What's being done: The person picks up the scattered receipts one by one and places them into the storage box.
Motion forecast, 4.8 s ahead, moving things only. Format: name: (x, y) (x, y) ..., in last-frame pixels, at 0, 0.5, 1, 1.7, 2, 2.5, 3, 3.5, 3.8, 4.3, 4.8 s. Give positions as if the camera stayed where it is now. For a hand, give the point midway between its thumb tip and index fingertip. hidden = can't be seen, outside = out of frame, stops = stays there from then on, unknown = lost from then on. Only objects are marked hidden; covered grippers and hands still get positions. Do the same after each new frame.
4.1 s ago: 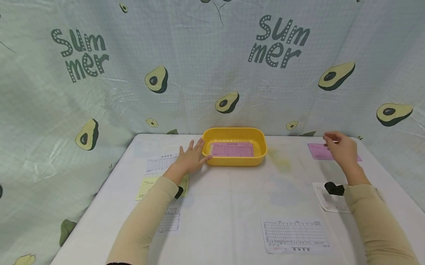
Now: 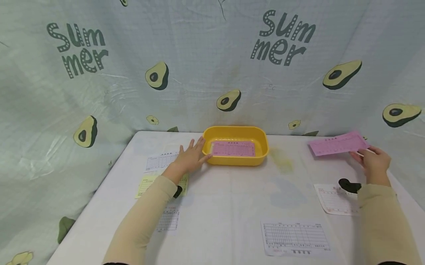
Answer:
pink receipt: (337, 145) (334, 136) (315, 135) (281, 136) (267, 137) (253, 137) (240, 139) (229, 148) stops
right hand: (357, 146) (346, 141) (327, 141) (292, 144) (282, 143) (267, 141) (254, 140) (248, 139) (248, 140) (249, 138) (250, 152)

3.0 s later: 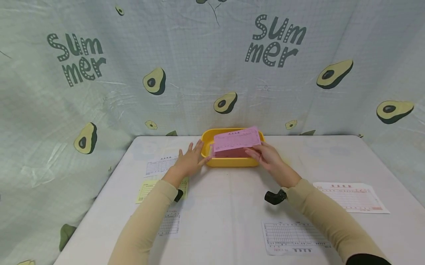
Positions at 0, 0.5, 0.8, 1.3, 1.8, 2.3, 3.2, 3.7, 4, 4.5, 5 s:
pink receipt: (237, 140) (226, 150) stops
right hand: (251, 141) (245, 140) (246, 141) (246, 139) (247, 153) (258, 174) (288, 214) (300, 224) (303, 230) (304, 230) (309, 228)

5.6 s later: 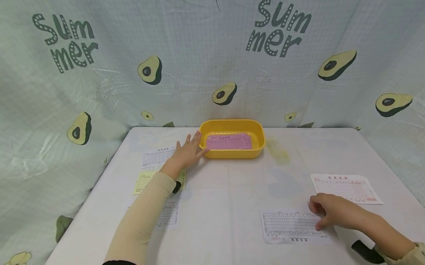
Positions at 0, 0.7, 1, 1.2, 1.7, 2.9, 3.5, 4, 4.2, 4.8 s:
white receipt with dark grid: (295, 227) (297, 226) (296, 225) (296, 225) (297, 219) (294, 178) (279, 157) (264, 143) (255, 141) (240, 135)
right hand: (313, 221) (313, 222) (312, 220) (313, 218) (310, 205) (309, 165) (296, 146) (280, 134) (273, 133) (256, 126)

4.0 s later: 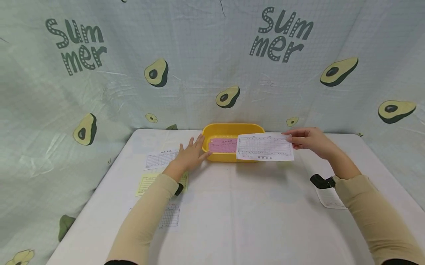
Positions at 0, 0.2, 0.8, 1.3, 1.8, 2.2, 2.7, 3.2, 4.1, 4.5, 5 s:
white receipt with dark grid: (265, 147) (257, 145) (242, 138) (233, 139) (230, 141) (229, 143) stops
right hand: (282, 138) (275, 137) (258, 130) (248, 131) (243, 132) (241, 133) (243, 134) (248, 130) (265, 137) (282, 143) (305, 152)

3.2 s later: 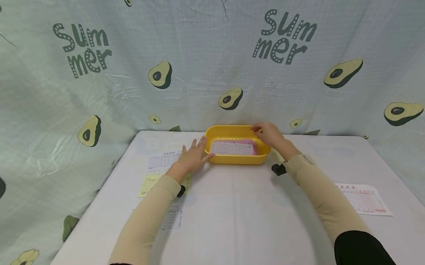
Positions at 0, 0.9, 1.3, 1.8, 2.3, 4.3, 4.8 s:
right hand: (251, 132) (268, 139) (285, 146) (309, 156) (334, 167) unknown

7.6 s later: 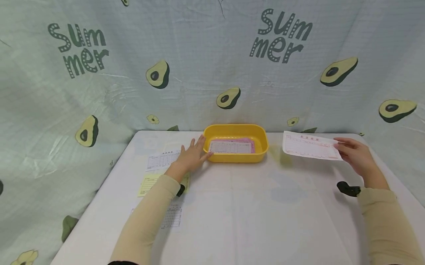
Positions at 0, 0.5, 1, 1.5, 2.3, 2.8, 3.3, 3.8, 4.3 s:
white receipt with red print: (311, 146) (296, 141) (278, 138) (259, 137) (238, 138) (234, 143) (232, 147) stops
right hand: (330, 142) (313, 137) (296, 134) (278, 131) (256, 128) (249, 131) (247, 133) (248, 135) (253, 139)

